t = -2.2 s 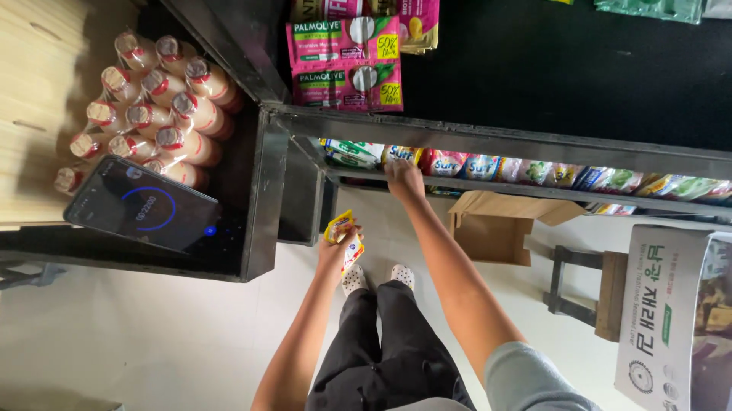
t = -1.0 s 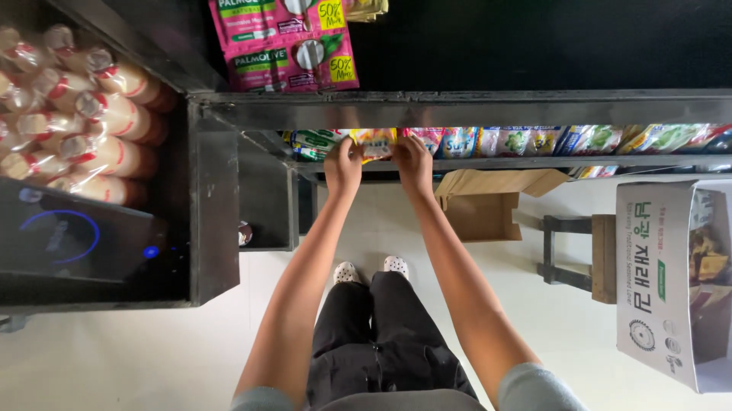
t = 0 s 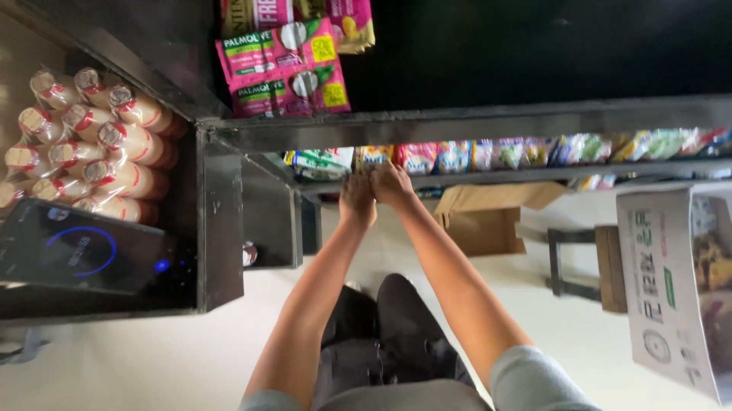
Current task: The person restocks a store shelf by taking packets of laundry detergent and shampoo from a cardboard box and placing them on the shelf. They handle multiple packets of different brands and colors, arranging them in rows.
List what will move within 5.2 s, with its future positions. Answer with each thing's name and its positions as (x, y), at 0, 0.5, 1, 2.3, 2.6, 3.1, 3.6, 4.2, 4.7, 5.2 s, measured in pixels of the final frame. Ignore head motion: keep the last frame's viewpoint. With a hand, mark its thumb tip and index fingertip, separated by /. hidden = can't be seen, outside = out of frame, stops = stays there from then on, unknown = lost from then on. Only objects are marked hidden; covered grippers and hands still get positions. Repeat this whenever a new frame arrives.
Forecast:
yellow Surf detergent packet: (375, 159) (377, 196) stops
empty brown cardboard box: (485, 220) (485, 220) (485, 220) (485, 220) (485, 220) (485, 220) (485, 220) (479, 235) (475, 248) (490, 268)
left hand: (369, 195)/(365, 171) (414, 218)/(411, 229) (632, 406)/(648, 376) (556, 393)/(555, 380) (550, 365)/(548, 351) (546, 303)/(544, 288) (534, 275)/(531, 258) (531, 244)/(521, 223) (513, 264)/(512, 259) (570, 287)/(580, 289)
right hand: (375, 181)/(377, 180) (438, 256)/(452, 229) (600, 349)/(569, 324) outside outside (648, 369)/(642, 362) (612, 354)/(607, 356) (593, 361)/(587, 354) (583, 364)/(580, 357) (581, 364)/(578, 358)

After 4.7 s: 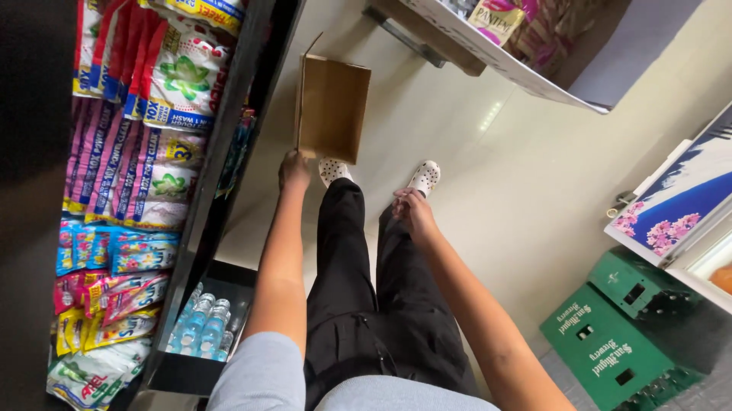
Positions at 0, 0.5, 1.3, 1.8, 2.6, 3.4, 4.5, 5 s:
empty brown cardboard box: (331, 108) (343, 132) (357, 141) (520, 70) (460, 40) (429, 8) (324, 115) (324, 115)
pink and gold Pantene sachet strip: hidden hidden hidden hidden hidden hidden (460, 105) (432, 130)
left hand: (305, 157)/(301, 152) (316, 168)/(322, 159) (364, 227)/(329, 211) (477, 197)/(478, 147) (392, 77)/(386, 39) (487, 136)/(499, 110) (451, 127)/(444, 114) (436, 131)/(432, 140)
right hand: (404, 197)/(397, 193) (408, 191)/(402, 188) (408, 177)/(406, 162) (526, 117)/(544, 77) (461, 202)/(460, 193) (531, 162)/(530, 134) (578, 99)/(572, 89) (600, 104)/(580, 102)

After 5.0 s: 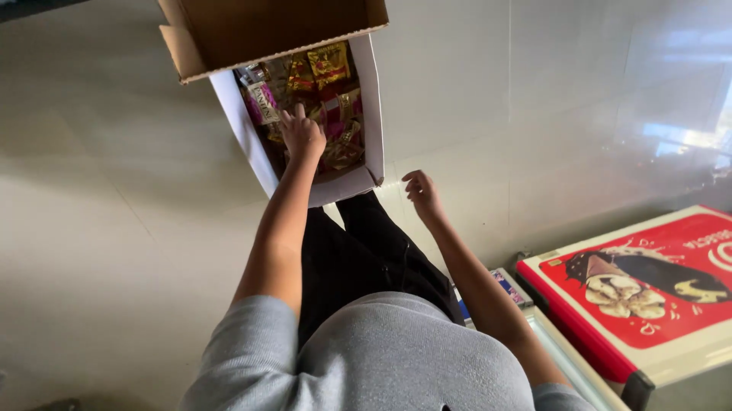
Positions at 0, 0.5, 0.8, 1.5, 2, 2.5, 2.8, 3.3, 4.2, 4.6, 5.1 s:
pink and gold Pantene sachet strip: (315, 123) (252, 150) (211, 233) (26, 316) outside outside outside hidden hidden hidden hidden
left hand: (317, 127)/(309, 131) (246, 155)/(231, 145) (198, 238)/(177, 213) (13, 338)/(31, 306) outside outside outside unknown
right hand: (412, 190)/(404, 180) (330, 120)/(324, 119) (255, 166)/(232, 140) (4, 310)/(20, 277) outside outside outside unknown

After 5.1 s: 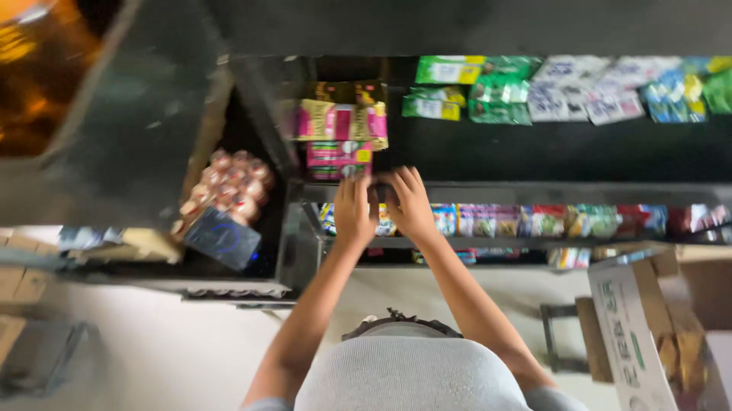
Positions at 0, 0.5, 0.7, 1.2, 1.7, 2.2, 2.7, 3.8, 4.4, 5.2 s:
gold Keratin sachet strip: (686, 360) (686, 360) (686, 360) (686, 360) (686, 360) (686, 360) outside outside outside outside
left hand: (372, 190)/(369, 173) (504, 312)/(508, 304) (563, 353)/(559, 351) outside outside outside outside outside outside outside
right hand: (386, 195)/(381, 177) (510, 315)/(510, 313) (583, 372)/(583, 363) outside outside outside outside unknown

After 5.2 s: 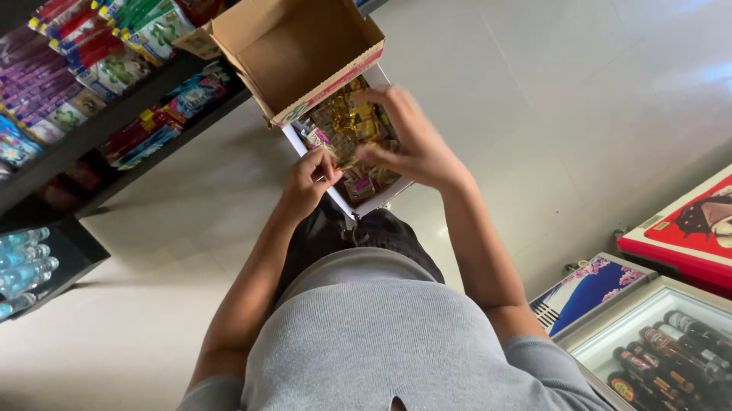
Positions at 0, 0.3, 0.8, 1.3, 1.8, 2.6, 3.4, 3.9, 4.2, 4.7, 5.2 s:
gold Keratin sachet strip: (357, 154) (368, 160) (449, 130) (362, 138) (215, 146) (102, 295) (97, 230) outside outside (16, 265) (132, 202)
left hand: (341, 174)/(325, 176) (341, 165)/(335, 153) (398, 185)/(398, 161) (341, 190)/(340, 178) (275, 147)/(265, 158) (242, 200)/(231, 184) (229, 165)/(204, 154) (145, 154)/(123, 138) (83, 175)/(61, 169) (79, 207)/(71, 185) (225, 158)/(211, 136)
right hand: (354, 156)/(357, 98) (385, 187)/(383, 184) (482, 137)/(470, 133) (418, 138)/(414, 118) (346, 181)/(333, 182) (265, 194)/(254, 181) (230, 131)/(231, 130) (263, 180)/(253, 166) (255, 182)/(251, 168) (305, 153)/(303, 150) (289, 130)/(280, 126)

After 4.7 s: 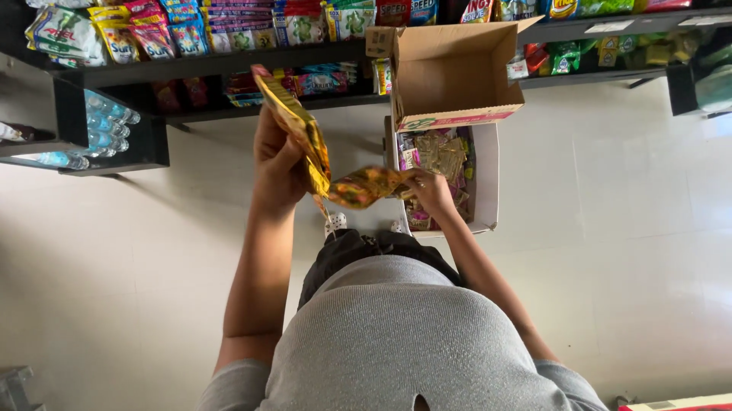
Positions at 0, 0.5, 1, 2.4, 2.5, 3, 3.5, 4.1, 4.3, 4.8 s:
gold Keratin sachet strip: (324, 171) (392, 165) (396, 159) (296, 170) (301, 171) (315, 172) (356, 181) (369, 176) (378, 181) (392, 171)
left hand: (288, 141)/(289, 122) (375, 158)/(369, 136) (383, 157)/(375, 132) (235, 133)/(249, 130) (237, 149)/(248, 127) (231, 140)/(244, 131) (285, 143)/(314, 123) (344, 152)/(378, 139) (356, 158)/(399, 157) (375, 152)/(387, 150)
right hand: (404, 184)/(403, 179) (424, 162)/(418, 155) (420, 174)/(413, 156) (400, 175)/(399, 155) (398, 176)/(401, 157) (446, 150)/(449, 136) (433, 152)/(437, 135) (390, 180)/(388, 158) (392, 173)/(396, 149) (392, 183)/(405, 164)

